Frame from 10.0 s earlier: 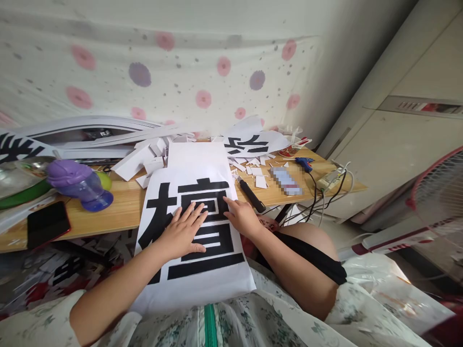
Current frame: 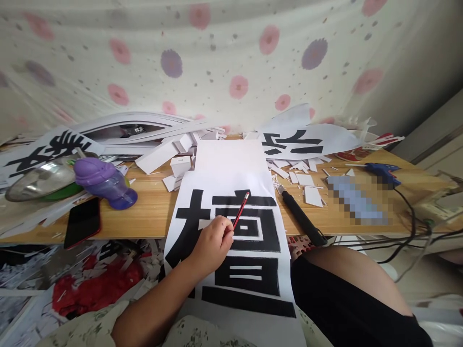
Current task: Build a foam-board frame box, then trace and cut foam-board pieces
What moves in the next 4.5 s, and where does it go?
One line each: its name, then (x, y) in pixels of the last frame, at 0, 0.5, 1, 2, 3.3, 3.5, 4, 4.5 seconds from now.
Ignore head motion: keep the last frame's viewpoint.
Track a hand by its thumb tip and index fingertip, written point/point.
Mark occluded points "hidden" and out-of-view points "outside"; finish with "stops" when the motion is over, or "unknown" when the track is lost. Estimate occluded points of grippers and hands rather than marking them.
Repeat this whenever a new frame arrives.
paper sheet printed with black character 檀: (228, 249) (228, 249) (228, 249) (225, 241) (226, 227) (224, 229) (225, 228) (227, 224)
red pencil with eraser: (238, 215) (240, 215) (240, 220) (302, 293) (295, 278) (290, 278) stops
left hand: (227, 232)/(229, 235) (227, 232)/(229, 235) (226, 233)/(226, 239) (245, 256)/(257, 235) (238, 260)/(255, 240) (237, 260)/(255, 242) (249, 251)/(253, 233) (252, 251)/(262, 227)

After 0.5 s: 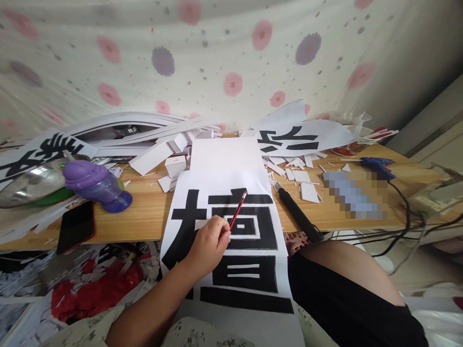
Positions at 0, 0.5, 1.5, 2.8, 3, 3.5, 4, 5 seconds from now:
paper sheet printed with black character 檀: (226, 249) (226, 249) (220, 241) (221, 227) (220, 228) (220, 227) (222, 224) (223, 232)
red pencil with eraser: (236, 214) (236, 219) (300, 289) (293, 274) stops
left hand: (223, 231)/(225, 235) (223, 232)/(222, 238) (243, 255)/(254, 233) (236, 259)/(252, 239) (235, 259)/(252, 240) (246, 249)/(250, 231) (249, 249)/(259, 225) (249, 238)/(256, 218)

